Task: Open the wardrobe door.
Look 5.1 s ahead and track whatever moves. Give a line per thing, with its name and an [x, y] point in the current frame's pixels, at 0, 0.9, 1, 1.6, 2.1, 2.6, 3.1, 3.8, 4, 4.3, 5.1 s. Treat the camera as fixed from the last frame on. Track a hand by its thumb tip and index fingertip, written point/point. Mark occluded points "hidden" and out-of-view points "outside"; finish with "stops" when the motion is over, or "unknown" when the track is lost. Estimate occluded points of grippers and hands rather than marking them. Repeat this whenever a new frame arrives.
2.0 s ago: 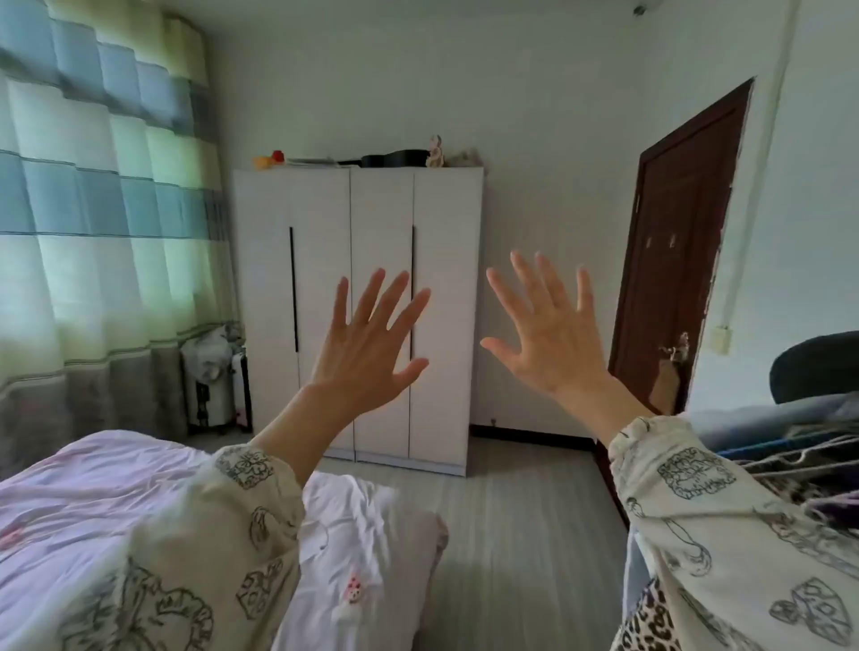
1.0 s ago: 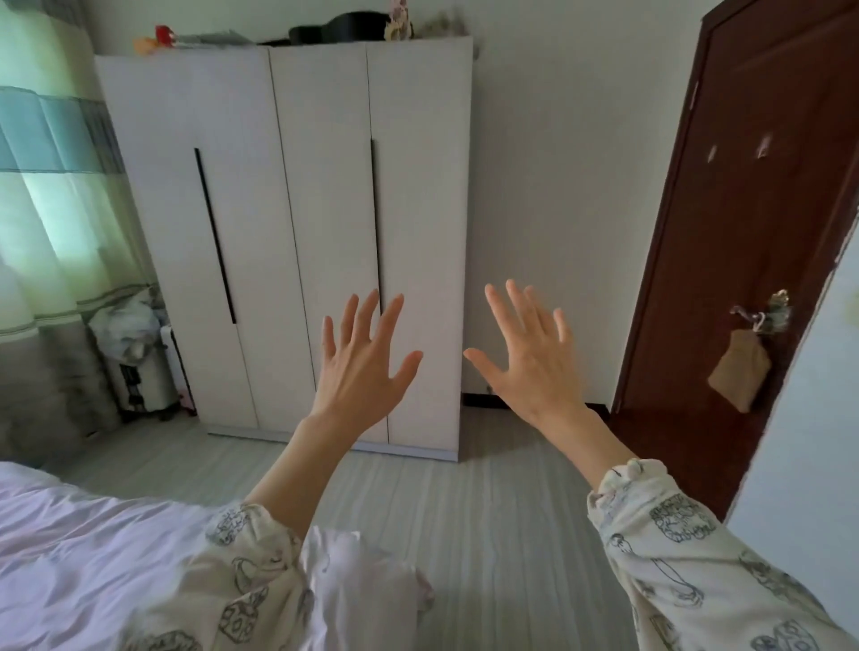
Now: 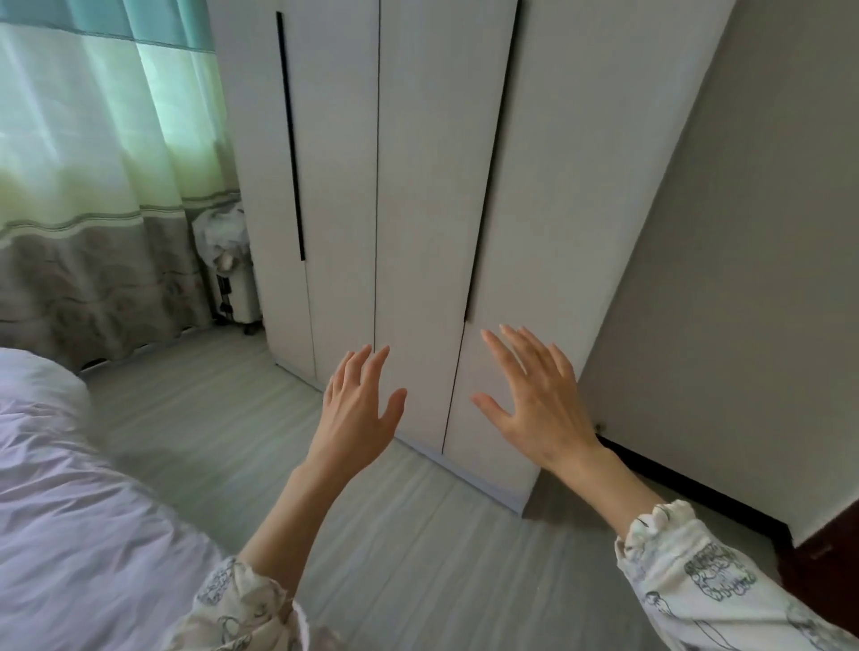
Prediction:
white wardrobe door with long black handle: [266, 181] [266, 181] [266, 181] [266, 181] [266, 181] [273, 128] [259, 122] [217, 127] [203, 123] [189, 120] [201, 92]
left hand: [402, 387]/[382, 343] [310, 235]/[299, 217] [300, 232]/[290, 214] [254, 187]/[251, 179] [280, 152]/[280, 144] [285, 142]/[292, 131] [256, 139]/[263, 134] [188, 138]/[194, 127] [167, 137]/[172, 122] [143, 137]/[142, 115] [215, 142]/[213, 124]
right hand: [472, 391]/[486, 326] [350, 215]/[350, 193] [339, 209]/[339, 188] [298, 172]/[302, 157] [302, 149]/[299, 129] [311, 159]/[306, 132] [304, 156]/[303, 130] [205, 130]/[206, 122] [186, 131]/[185, 121] [157, 128]/[154, 118] [250, 142]/[260, 130]

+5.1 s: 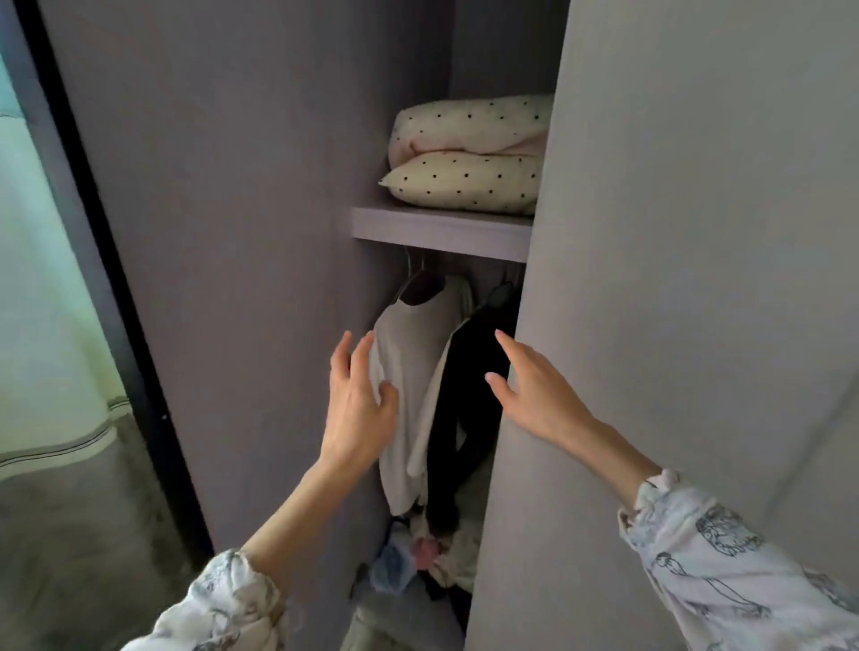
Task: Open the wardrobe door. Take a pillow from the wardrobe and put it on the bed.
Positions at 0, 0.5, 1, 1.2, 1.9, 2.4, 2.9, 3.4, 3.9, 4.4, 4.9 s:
plain white wardrobe door: [691, 309] [691, 309] [675, 250] [676, 262] [837, 464] outside [642, 211] stops
cream polka-dot pillow with pink underside: [476, 126] [476, 126] [476, 126] [476, 126] [476, 126] [476, 126] [476, 126] [476, 126] [556, 122] [558, 122] [567, 58]
left hand: [383, 382]/[370, 330] [529, 296]/[533, 254] [537, 282]/[532, 246] [519, 304]/[526, 263] [621, 458]/[718, 409] outside outside [576, 217]/[600, 204] [549, 143]/[555, 93] [555, 140]/[560, 97] [529, 44]/outside
right hand: [487, 372]/[496, 327] [589, 311]/[612, 257] [587, 330]/[610, 274] [579, 349]/[599, 295] [706, 567]/[714, 479] outside outside [656, 223]/[663, 188] [582, 139]/[601, 91] [588, 138]/[592, 100] [628, 26]/outside

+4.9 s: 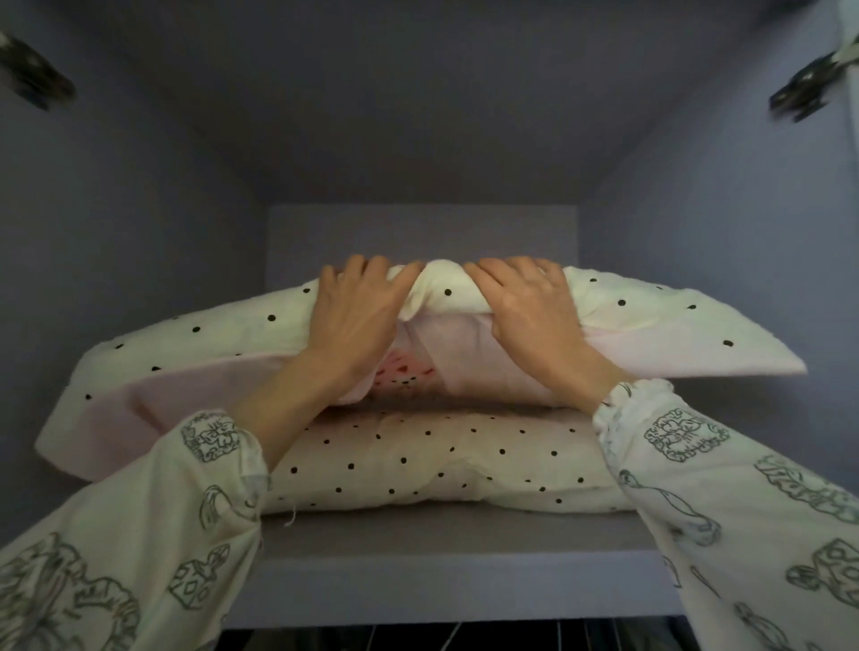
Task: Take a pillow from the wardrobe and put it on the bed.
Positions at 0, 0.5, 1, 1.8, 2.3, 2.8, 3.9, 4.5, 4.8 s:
cream polka-dot pillow with pink underside: [436, 322] [651, 560] outside [449, 617] [477, 649] outside outside hidden hidden
left hand: [376, 300]/[412, 253] [461, 480]/[509, 375] outside/[528, 648] [462, 447]/[448, 364] [401, 537]/[336, 459] outside/[277, 598] [421, 586]/[287, 479] outside unknown
right hand: [497, 291]/[468, 260] [639, 474]/[629, 373] outside/[593, 628] [498, 626]/[502, 533] [514, 615]/[481, 532] [528, 589]/[539, 470] [589, 587]/[678, 535] outside unknown

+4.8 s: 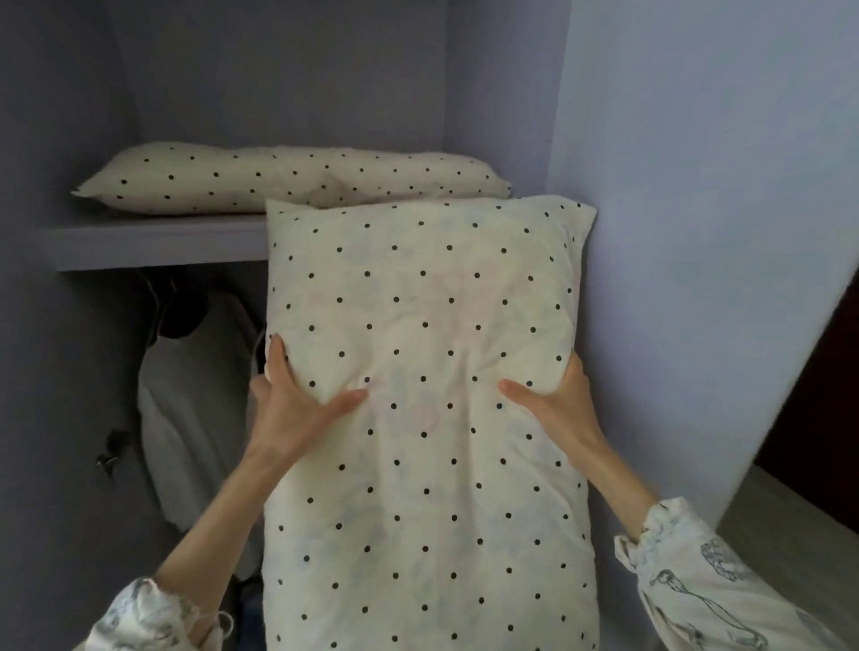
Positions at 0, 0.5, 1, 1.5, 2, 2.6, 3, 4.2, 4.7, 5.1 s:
cream polka-dot pillow with pink underside: [429, 430] outside outside outside outside outside outside hidden hidden hidden
left hand: [367, 392]/[275, 332] outside/[327, 533] outside outside outside outside outside unknown
right hand: [496, 383]/[534, 342] outside outside unknown

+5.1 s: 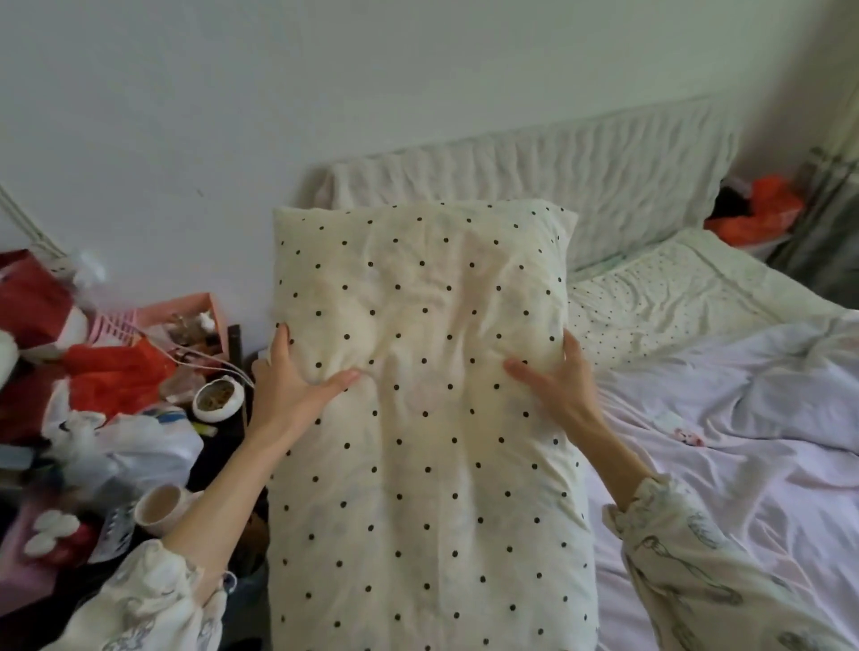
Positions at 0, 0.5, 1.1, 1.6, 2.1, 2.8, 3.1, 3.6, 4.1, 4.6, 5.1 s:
cream polka-dot pillow with pink underside: [427, 430] [438, 262] [481, 244] [500, 274] [495, 309] [487, 281] [490, 294] [503, 301] [505, 280] [497, 282] [492, 282]
left hand: [363, 368]/[285, 318] [405, 218]/[361, 188] [477, 217]/[461, 198] [501, 247]/[500, 235] [472, 291]/[465, 289] [474, 262]/[466, 248] [475, 267]/[474, 259] [520, 262]/[504, 258] [515, 249]/[511, 238] [478, 271]/[479, 253] [472, 270]/[471, 252]
right hand: [503, 359]/[545, 330] [499, 234]/[533, 231] [533, 245]/[565, 254] [550, 287]/[577, 300] [516, 341]/[540, 354] [502, 319]/[518, 327] [531, 322]/[543, 337] [548, 322]/[568, 338] [538, 301]/[559, 307] [500, 311]/[522, 338] [491, 312]/[510, 336]

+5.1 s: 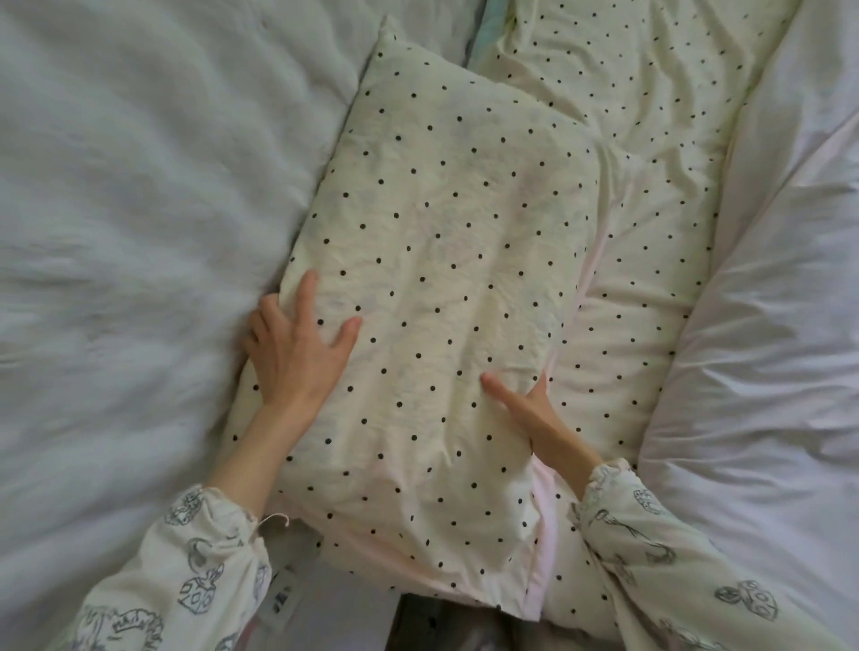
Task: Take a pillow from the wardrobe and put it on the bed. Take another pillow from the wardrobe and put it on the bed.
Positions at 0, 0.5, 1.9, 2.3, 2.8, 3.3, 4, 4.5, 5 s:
cream polka-dot pillow with pink underside: [429, 322] [428, 343] hidden hidden hidden hidden hidden hidden hidden
left hand: [354, 320]/[307, 274] [373, 413]/[349, 357] unknown
right hand: [477, 374]/[518, 357] [498, 430]/[539, 390] unknown

